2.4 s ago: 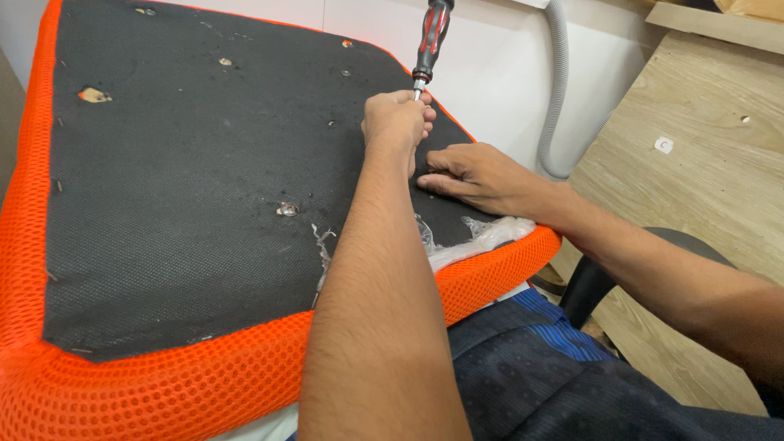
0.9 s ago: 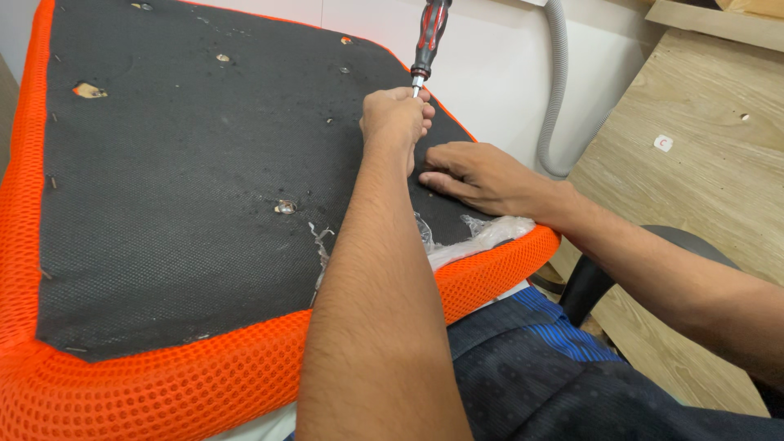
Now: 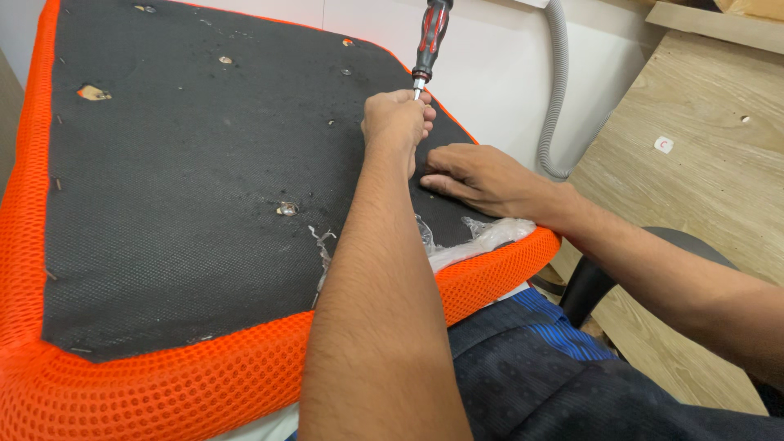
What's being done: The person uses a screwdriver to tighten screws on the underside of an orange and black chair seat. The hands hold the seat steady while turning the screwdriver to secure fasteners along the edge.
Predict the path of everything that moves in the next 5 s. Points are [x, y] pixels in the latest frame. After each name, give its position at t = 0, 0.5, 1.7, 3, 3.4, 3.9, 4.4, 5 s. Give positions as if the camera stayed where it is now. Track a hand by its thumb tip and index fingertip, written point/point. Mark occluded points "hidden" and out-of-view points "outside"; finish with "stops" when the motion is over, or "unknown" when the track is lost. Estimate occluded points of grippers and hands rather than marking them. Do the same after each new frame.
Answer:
red and black screwdriver: [423, 70] [423, 69] [431, 66] [487, 76] [479, 72] [486, 36] [484, 39] [504, 22]
left hand: [416, 104]/[430, 100] [416, 105]/[430, 100] [430, 97]/[441, 95] [511, 77]/[491, 68] [504, 56]/[502, 68] [516, 15]/[490, 33] [525, 19]/[487, 27] [541, 19]/[521, 58]
right hand: [426, 187]/[439, 177] [419, 182]/[448, 190] [440, 143]/[435, 150] [453, 142]/[446, 147] [454, 141]/[441, 151] [449, 144]/[447, 139] [447, 144]/[443, 144] [449, 144]/[444, 147]

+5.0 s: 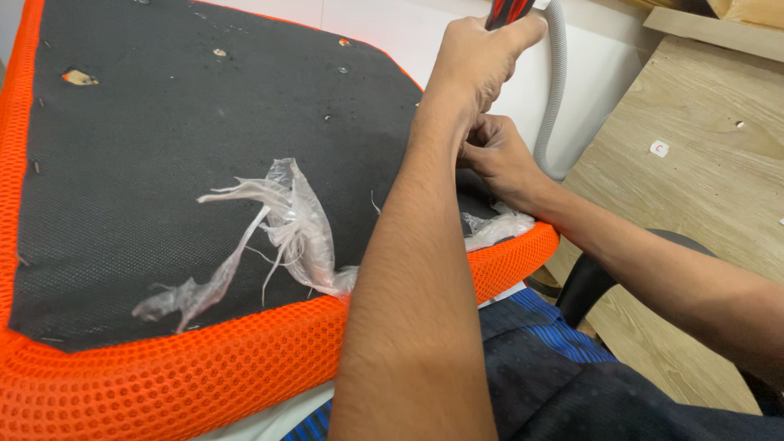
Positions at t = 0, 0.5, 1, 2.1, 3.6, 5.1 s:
red and black screwdriver: [501, 20] [511, 34] [474, 33] [504, 28] [504, 21] [490, 18]
left hand: [538, 16]/[518, 55] [534, 25]/[513, 51] [507, 15]/[479, 23] [528, 20]/[512, 46] [523, 14]/outside [519, 27]/[475, 11]
right hand: [447, 142]/[442, 145] [442, 159]/[445, 144] [447, 142]/[443, 133] [445, 161]/[443, 154] [437, 173]/[435, 162] [440, 165]/[434, 157]

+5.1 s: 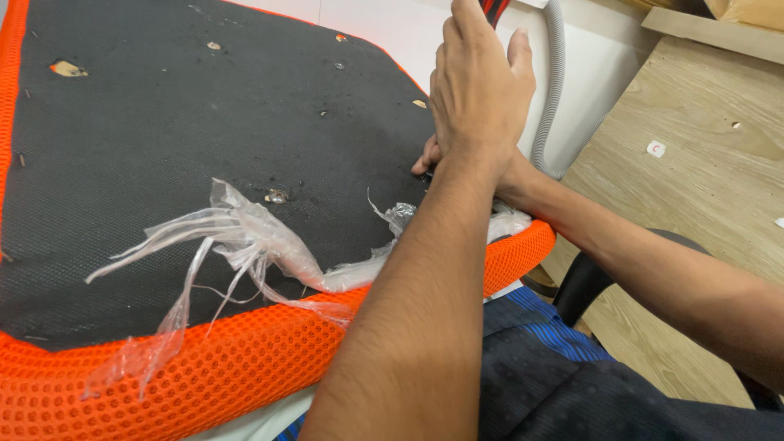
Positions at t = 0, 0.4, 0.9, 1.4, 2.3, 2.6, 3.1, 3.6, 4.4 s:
red and black screwdriver: [492, 16] [539, 33] [502, 19] [535, 25] [528, 27] [507, 17] [517, 21] [514, 26] [518, 28]
left hand: [521, 26]/[477, 9] [558, 44]/[537, 71] [525, 28]/[489, 13] [559, 43]/[539, 72] [555, 38]/[535, 68] [540, 27]/[495, 6] [541, 29]/[521, 64] [530, 31]/[503, 42] [539, 40]/[500, 29]

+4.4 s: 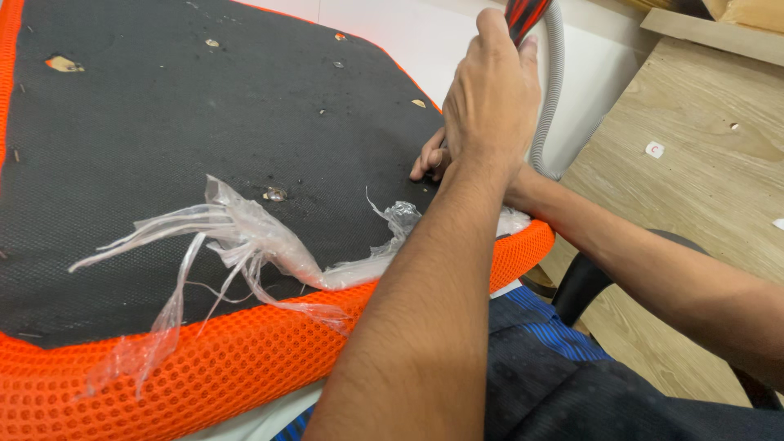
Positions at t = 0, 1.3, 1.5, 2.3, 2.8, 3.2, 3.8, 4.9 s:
red and black screwdriver: [518, 29] [520, 23] [507, 25] [493, 21] [513, 28] [487, 28] [516, 24] [520, 30]
left hand: [539, 41]/[500, 30] [546, 28]/[525, 62] [536, 27]/[518, 53] [530, 18]/[502, 38] [541, 24]/[518, 55] [519, 18]/[487, 35] [545, 29]/[522, 64] [545, 38]/[521, 52]
right hand: [428, 156]/[428, 166] [441, 163]/[438, 162] [443, 164]/[438, 158] [438, 162]/[434, 156] [432, 171]/[432, 164] [437, 173]/[437, 166] [440, 162]/[437, 168] [440, 170]/[432, 169]

